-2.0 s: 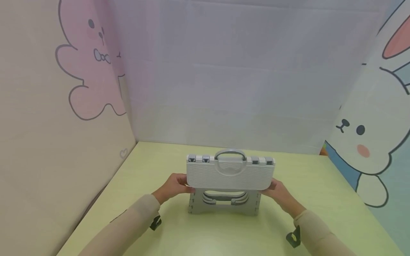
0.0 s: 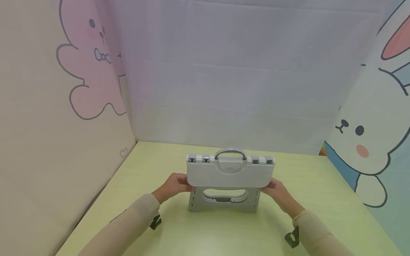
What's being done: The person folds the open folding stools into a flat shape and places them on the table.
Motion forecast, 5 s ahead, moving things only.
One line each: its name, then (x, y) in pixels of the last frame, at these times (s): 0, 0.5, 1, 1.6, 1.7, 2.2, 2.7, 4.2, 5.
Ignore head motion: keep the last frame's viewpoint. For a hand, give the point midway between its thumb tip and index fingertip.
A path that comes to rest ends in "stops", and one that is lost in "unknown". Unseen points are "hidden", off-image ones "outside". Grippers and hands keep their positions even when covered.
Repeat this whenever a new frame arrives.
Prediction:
gray and white folding stool: (227, 183) (226, 181) (227, 181) (227, 180) (227, 181) (227, 181) (227, 181) (228, 192) (227, 200)
right hand: (256, 182) (254, 184) (254, 185) (256, 185) (256, 185) (255, 184) (255, 184) (255, 191) (253, 195)

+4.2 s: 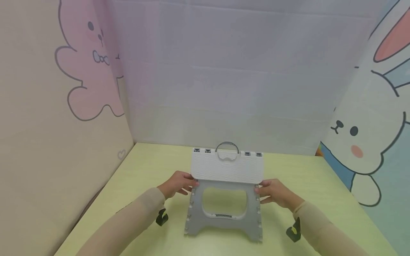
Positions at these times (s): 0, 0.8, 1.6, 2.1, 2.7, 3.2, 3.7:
gray and white folding stool: (226, 191) (225, 199) (224, 207) (223, 209) (222, 213) (221, 215) hidden
left hand: (198, 183) (197, 188) (197, 195) (195, 197) (195, 201) (195, 203) unknown
right hand: (252, 190) (250, 195) (249, 202) (247, 203) (247, 207) (246, 210) unknown

